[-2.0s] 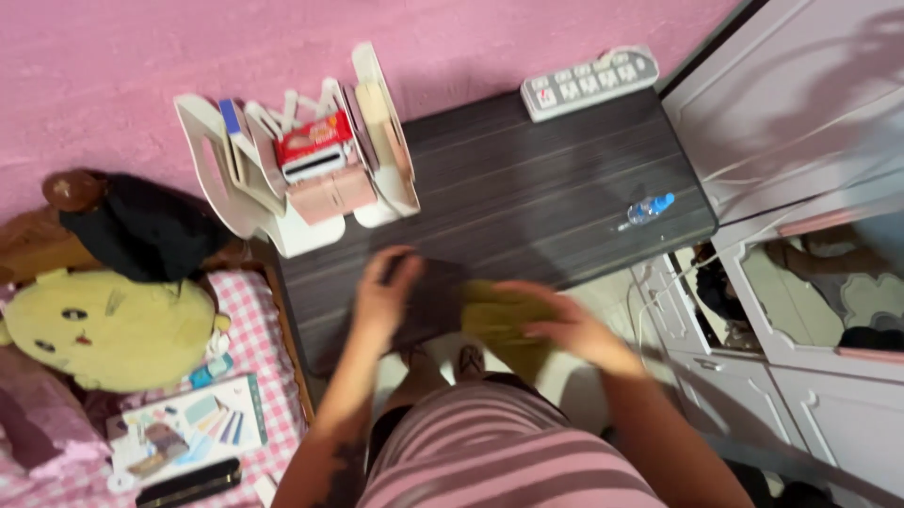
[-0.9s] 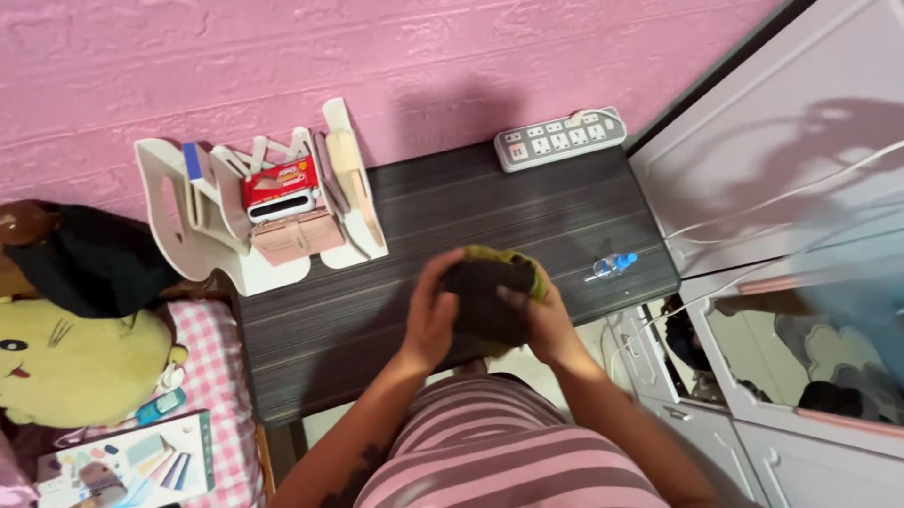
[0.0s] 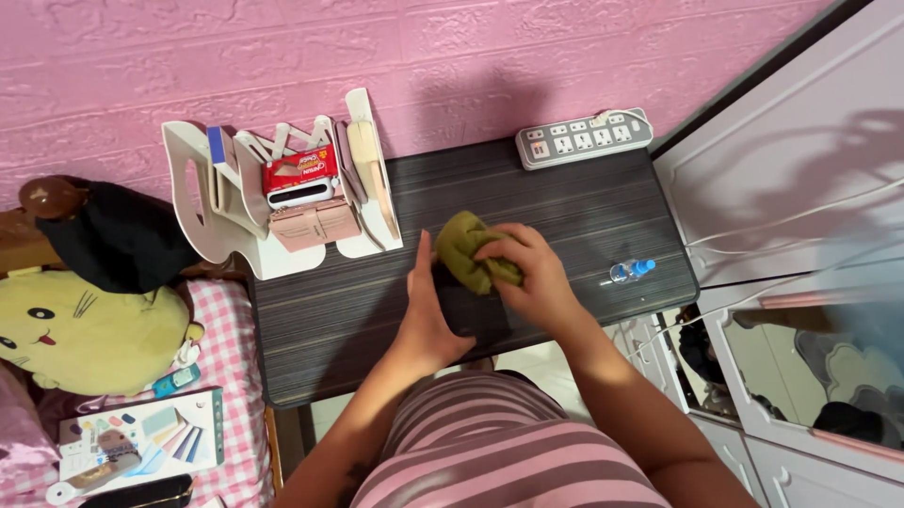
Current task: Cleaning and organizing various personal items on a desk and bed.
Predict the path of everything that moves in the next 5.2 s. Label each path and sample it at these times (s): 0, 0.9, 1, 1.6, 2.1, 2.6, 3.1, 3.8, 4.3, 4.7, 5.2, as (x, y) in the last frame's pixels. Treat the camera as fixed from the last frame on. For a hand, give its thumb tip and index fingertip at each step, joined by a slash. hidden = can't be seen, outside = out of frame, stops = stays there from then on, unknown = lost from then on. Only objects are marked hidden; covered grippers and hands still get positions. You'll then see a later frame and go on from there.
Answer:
black mesh pen holder: (466, 303) (456, 287) (451, 278) (464, 268) (455, 266) (417, 236) (449, 261) (468, 283) (482, 291) (491, 313) (466, 280)
olive green cloth: (472, 251) (525, 243) (529, 232) (514, 257) (557, 231) (490, 299) (536, 213) (547, 206) (546, 212) (511, 256) (505, 251)
left hand: (481, 332)/(413, 236) (421, 290)/(449, 237) (419, 282)/(445, 234) (450, 269)/(442, 243) (459, 285)/(441, 245) (402, 239)/(421, 236) (470, 277)/(403, 228) (477, 290)/(445, 246) (456, 285)/(487, 292) (459, 286)/(474, 270) (456, 284)/(461, 252)
right hand: (490, 283)/(476, 263) (532, 257)/(527, 216) (537, 252)/(544, 209) (509, 269)/(520, 231) (551, 239)/(573, 190) (494, 330)/(489, 299) (524, 258)/(539, 213) (546, 230)/(568, 209) (554, 222)/(572, 207) (510, 275)/(532, 242) (499, 275)/(520, 245)

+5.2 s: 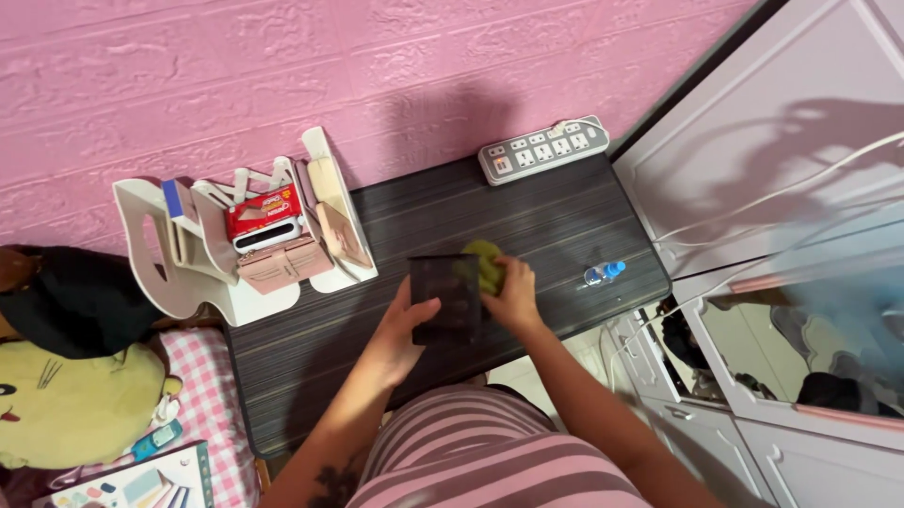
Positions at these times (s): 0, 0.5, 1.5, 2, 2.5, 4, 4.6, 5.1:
black mesh pen holder: (445, 298) (438, 297) (469, 312) (466, 317) (452, 315) hidden (415, 234) (398, 231)
olive green cloth: (484, 264) (494, 284) (509, 253) (504, 264) (525, 240) (444, 266) (420, 274) (443, 300)
left hand: (434, 304)/(438, 270) (397, 290)/(421, 248) (446, 287)/(454, 252) (434, 289)/(472, 284) (441, 281)/(436, 257) (395, 240)/(389, 235) (359, 232)/(432, 226) (377, 235)/(387, 227)
right hand: (480, 289)/(499, 257) (498, 293)/(511, 260) (504, 277)/(494, 246) (502, 280)/(501, 248) (514, 252)/(518, 222) (479, 296)/(458, 250) (451, 304)/(421, 271) (472, 320)/(447, 290)

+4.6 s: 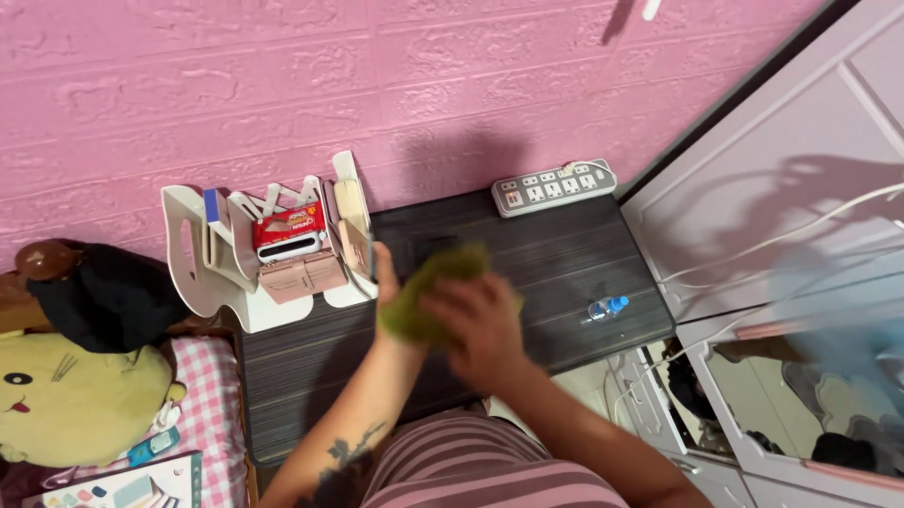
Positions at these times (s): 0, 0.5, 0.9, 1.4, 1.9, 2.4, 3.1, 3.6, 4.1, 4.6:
black mesh pen holder: (428, 254) (412, 251) (441, 296) (439, 289) (455, 307) (429, 221) (420, 214) (417, 227) stops
olive green cloth: (431, 294) (452, 322) (529, 284) (483, 322) (491, 365) stops
left hand: (374, 248)/(445, 246) (392, 253)/(401, 245) (469, 309)/(405, 256) (463, 323)/(410, 260) (466, 338)/(417, 273) (433, 345)/(387, 306) (430, 355)/(385, 322) (456, 338)/(425, 303) (488, 344)/(429, 305) (413, 438)/(345, 414)
right hand: (460, 325)/(433, 291) (479, 342)/(456, 310) (522, 284)/(536, 256) (487, 328)/(485, 301) (469, 333)/(468, 304) (436, 241)/(442, 232) (425, 232)/(430, 224) (452, 245)/(453, 217) (484, 328)/(478, 298) (408, 418)/(395, 387)

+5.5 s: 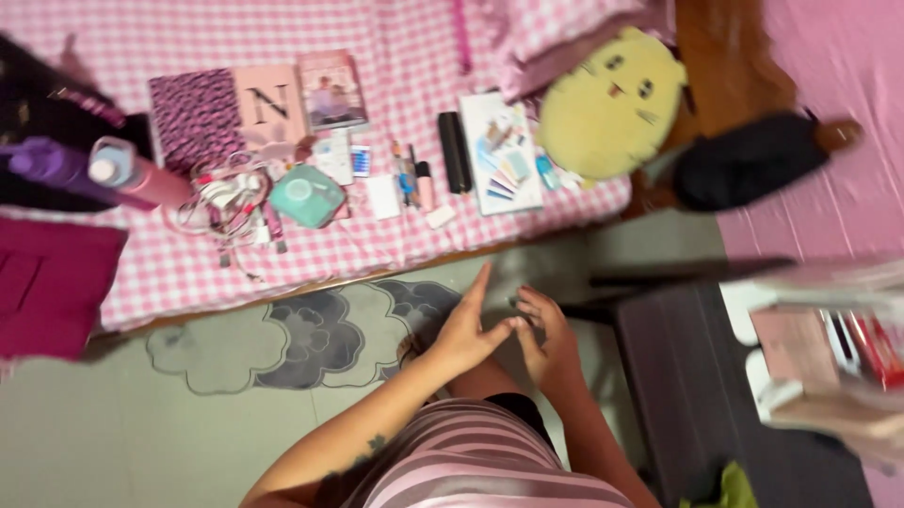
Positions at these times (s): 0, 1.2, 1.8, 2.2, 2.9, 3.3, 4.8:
olive green cloth: (729, 488) (729, 488) (729, 488) (729, 488) (729, 488) (729, 488) (668, 321)
small remote with colorful buttons: (360, 162) (360, 162) (355, 154) (354, 153) (397, 228) (467, 270) (641, 359)
left hand: (509, 323)/(482, 261) (346, 209)/(324, 181) (338, 164)/(333, 156) (342, 165)/(335, 157) (386, 198)/(412, 204) (464, 225)/(494, 247) (664, 328)/(673, 341)
right hand: (514, 317)/(518, 286) (362, 201)/(360, 188) (358, 159)/(360, 153) (356, 161)/(362, 154) (397, 231)/(405, 221) (561, 334)/(572, 327) (679, 343)/(704, 330)

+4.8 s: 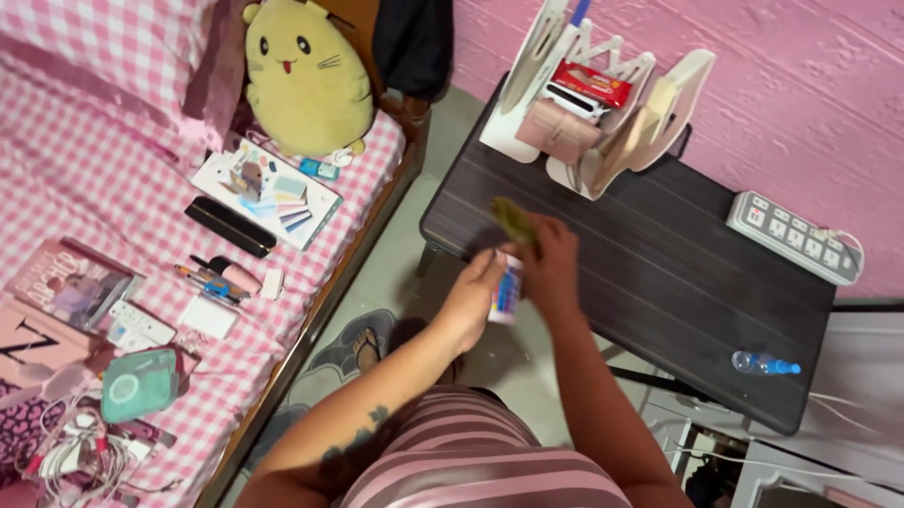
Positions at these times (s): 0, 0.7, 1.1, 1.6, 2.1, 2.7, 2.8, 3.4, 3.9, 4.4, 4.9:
olive green cloth: (514, 223) (547, 254) (585, 252) (611, 271) stops
small remote with colorful buttons: (506, 289) (534, 275) (551, 267) (624, 239) (876, 112) (717, 110) (716, 112) (718, 111) (722, 111) hidden hidden
left hand: (495, 253)/(514, 251) (542, 247)/(546, 241) (536, 221)/(570, 219) (579, 202)/(598, 215) (678, 212)/(675, 213) (665, 216)/(668, 216) (664, 215)/(669, 216) (664, 210)/(670, 213) (665, 209)/(671, 212) (631, 176)/(631, 170) (469, 227)/(417, 204)
right hand: (524, 244)/(528, 217) (562, 263)/(566, 234) (595, 253)/(611, 231) (636, 263)/(650, 236) (855, 141)/(869, 127) (713, 107)/(712, 100) (711, 108)/(709, 103) (706, 104)/(715, 98) (708, 99)/(717, 95) (868, 90)/(850, 94) (517, 232)/(502, 185)

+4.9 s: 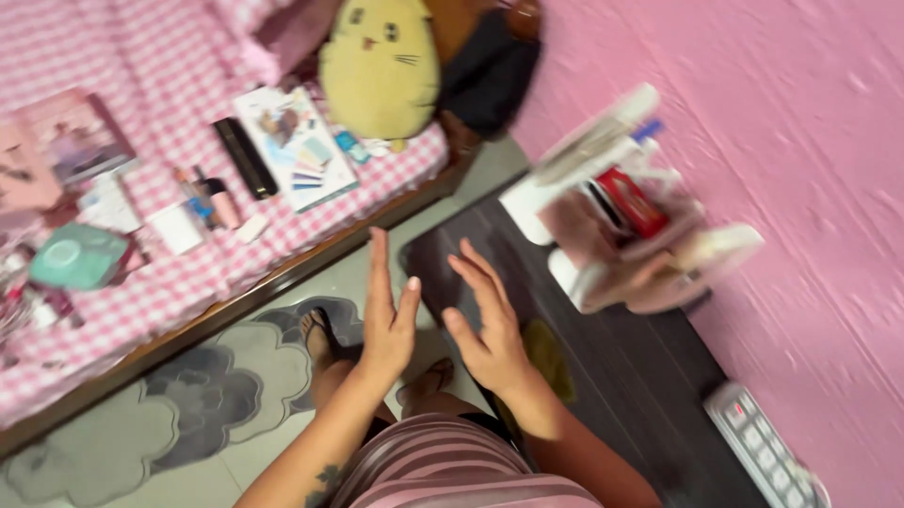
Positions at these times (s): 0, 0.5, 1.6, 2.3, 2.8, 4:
olive green cloth: (547, 358) (547, 358) (547, 358) (547, 358) (547, 358) (513, 266)
slim white remote: (117, 203) (117, 203) (129, 212) (152, 205) (216, 215) (508, 289)
left hand: (414, 279)/(379, 233) (211, 269)/(134, 250) (123, 256)/(59, 263) (135, 253)/(96, 251) (200, 198)/(242, 204) (508, 273)/(520, 277)
right hand: (448, 308)/(457, 258) (199, 283)/(195, 233) (144, 228)/(155, 210) (169, 221)/(175, 219) (241, 237)/(239, 232) (527, 288)/(529, 256)

